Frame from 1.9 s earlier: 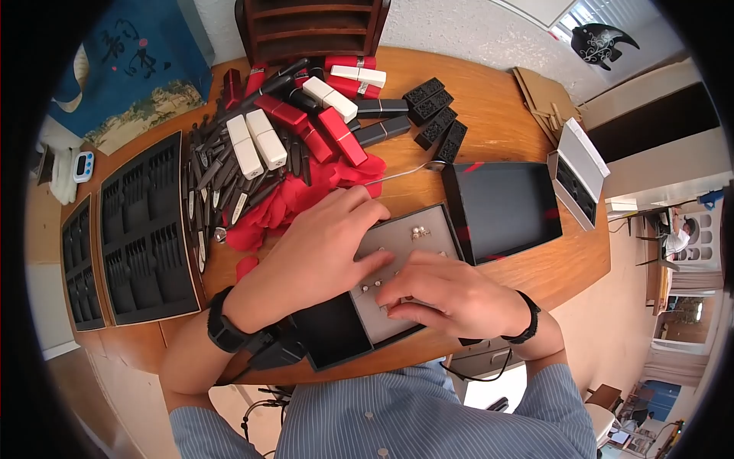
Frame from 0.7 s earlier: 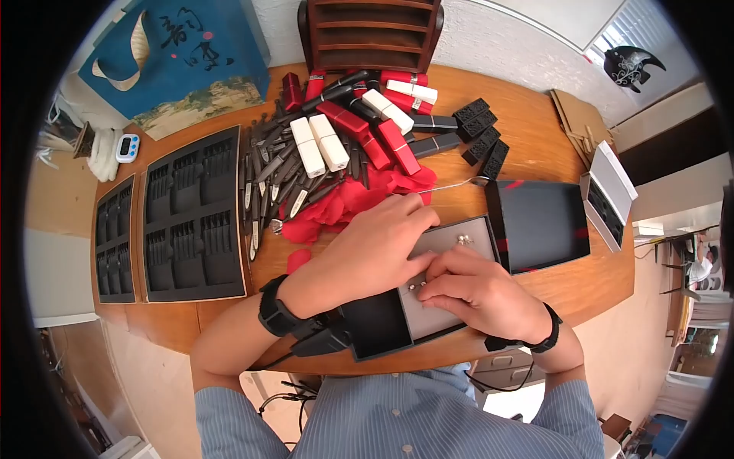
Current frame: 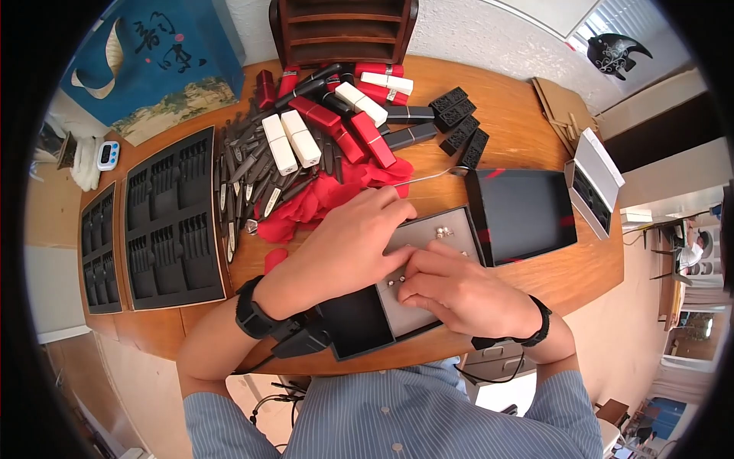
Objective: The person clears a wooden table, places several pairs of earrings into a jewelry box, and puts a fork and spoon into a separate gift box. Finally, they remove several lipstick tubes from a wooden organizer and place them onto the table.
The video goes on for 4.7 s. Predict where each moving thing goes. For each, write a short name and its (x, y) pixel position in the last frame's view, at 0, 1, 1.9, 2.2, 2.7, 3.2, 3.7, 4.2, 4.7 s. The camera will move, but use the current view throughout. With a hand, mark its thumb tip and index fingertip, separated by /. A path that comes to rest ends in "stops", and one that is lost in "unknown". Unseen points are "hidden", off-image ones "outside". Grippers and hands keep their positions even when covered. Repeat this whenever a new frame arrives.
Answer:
black jewelry box with gray insert: (399, 286) (399, 286) (424, 281) (413, 288) stops
small silver earring: (400, 301) (424, 306) stops
handful of red petals: hidden hidden hidden hidden (276, 215) (280, 207) (270, 220) (371, 273) (380, 268)
left hand: (402, 252)/(405, 218) (402, 247)/(405, 218) (384, 311)/(354, 267) (297, 294)/(265, 266) (315, 226)/(292, 193) (286, 209)/(284, 198) (259, 212)/(257, 201) (358, 274)/(344, 255) (397, 290)/(396, 272)
right hand: (412, 303)/(411, 300) (505, 179)/(501, 171) (478, 200)/(476, 188) (457, 232)/(455, 219) (440, 248)/(440, 226) stops

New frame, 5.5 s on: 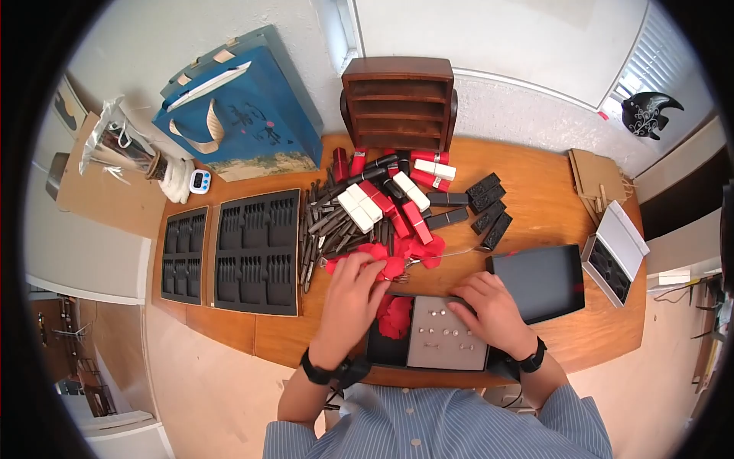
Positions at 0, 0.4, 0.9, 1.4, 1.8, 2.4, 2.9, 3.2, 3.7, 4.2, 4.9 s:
handful of red petals: (373, 262) (382, 261) (359, 262) (385, 328) (394, 334) (390, 343) (390, 343) (390, 343) hidden hidden hidden
handful of red petals: hidden hidden hidden hidden hidden (340, 269) (347, 269) (341, 278) (378, 335) (390, 331) (389, 337)
silver fork: hidden hidden hidden hidden hidden hidden (382, 278) (377, 284) (367, 290) stops
left hand: (385, 284)/(383, 265) (385, 271)/(385, 245) (356, 266)/(355, 251) (384, 333)/(377, 311) (402, 349)/(407, 328) (394, 337)/(399, 321) (354, 279)/(346, 262) (341, 280)/(341, 267) (379, 337)/(386, 325) (396, 348)/(404, 334) (342, 295)/(341, 283)

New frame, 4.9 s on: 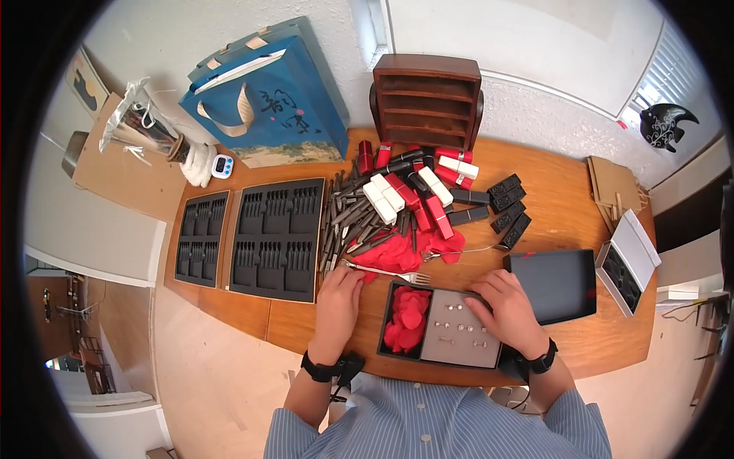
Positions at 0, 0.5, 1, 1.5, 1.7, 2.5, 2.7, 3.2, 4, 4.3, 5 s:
red petal: (360, 279) (402, 314) (410, 314) hidden hidden hidden hidden hidden hidden hidden hidden
handful of red petals: hidden (397, 251) (397, 251) (402, 251) (397, 252) (407, 314) (414, 316) (408, 307) (405, 317) stops
left hand: (360, 285)/(361, 272) (386, 321)/(390, 313) (405, 288)/(402, 268) (398, 264)/(399, 239) (391, 254)/(398, 240) (394, 322)/(403, 300) (412, 325)/(408, 295) (424, 348)/(428, 321) (397, 272)/(400, 254) (398, 269)/(402, 247) (398, 257)/(398, 248)

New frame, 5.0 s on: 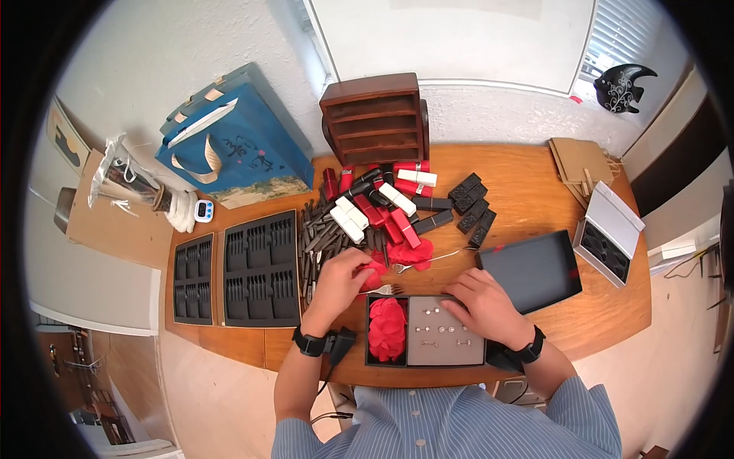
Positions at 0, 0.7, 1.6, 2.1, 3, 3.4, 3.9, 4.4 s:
handful of red petals: (369, 270) (382, 325) (388, 324) (387, 315) (389, 328) (389, 328) (389, 328) hidden
handful of red petals: hidden (409, 252) (409, 252) (409, 252) (420, 252) (422, 256) (399, 247) (379, 316)
left hand: (371, 272)/(370, 263) (387, 335)/(383, 313) (389, 332)/(388, 324) (402, 336)/(404, 316) (415, 265)/(423, 249) (417, 273)/(433, 252) (408, 250)/(409, 240) (372, 318)/(374, 306)

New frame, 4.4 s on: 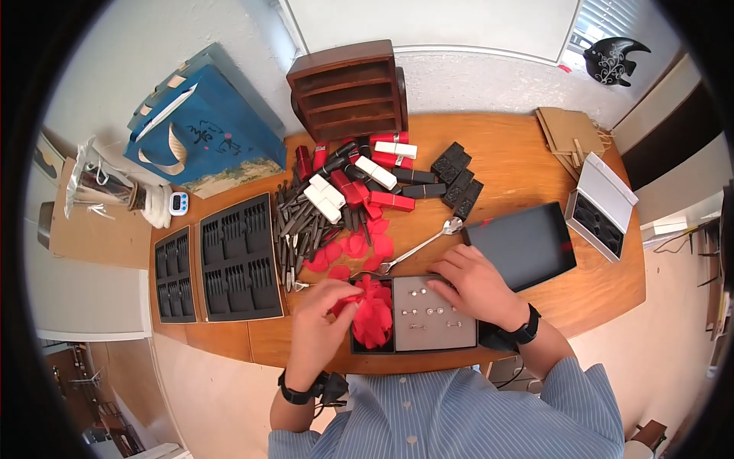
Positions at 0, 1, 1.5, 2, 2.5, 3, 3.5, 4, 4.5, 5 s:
handful of red petals: (361, 301) (376, 302) (371, 299) (375, 302) (367, 296) (370, 312) stops
left hand: (354, 304)/(355, 291) (409, 330)/(406, 303) (404, 331)/(401, 323) (378, 321)/(380, 301) (381, 319)/(389, 297) (343, 316)/(351, 291) (365, 315)/(352, 292) (372, 323)/(367, 306) stops
right hand: (432, 285)/(436, 274) (431, 286)/(434, 272) (431, 285)/(434, 271) (433, 284)/(432, 268) (420, 330)/(414, 316) (404, 330)/(398, 319) (419, 308)/(419, 303) (418, 309)/(414, 304) (405, 321)/(403, 315) (407, 317)/(409, 311)

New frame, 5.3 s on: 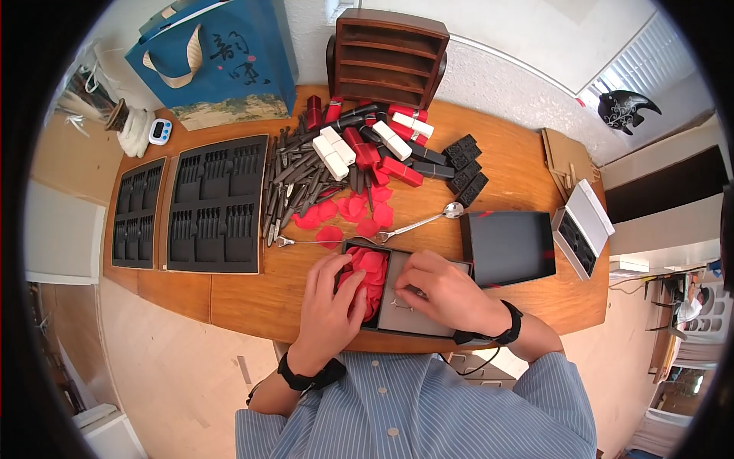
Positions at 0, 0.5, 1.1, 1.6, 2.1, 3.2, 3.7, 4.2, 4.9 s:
right hand: (403, 293)/(405, 289) (401, 285)/(404, 281) (417, 302)/(403, 292) (408, 311)/(403, 303) (407, 312)/(407, 307) (445, 253)/(445, 246) (434, 268)/(434, 265) stops

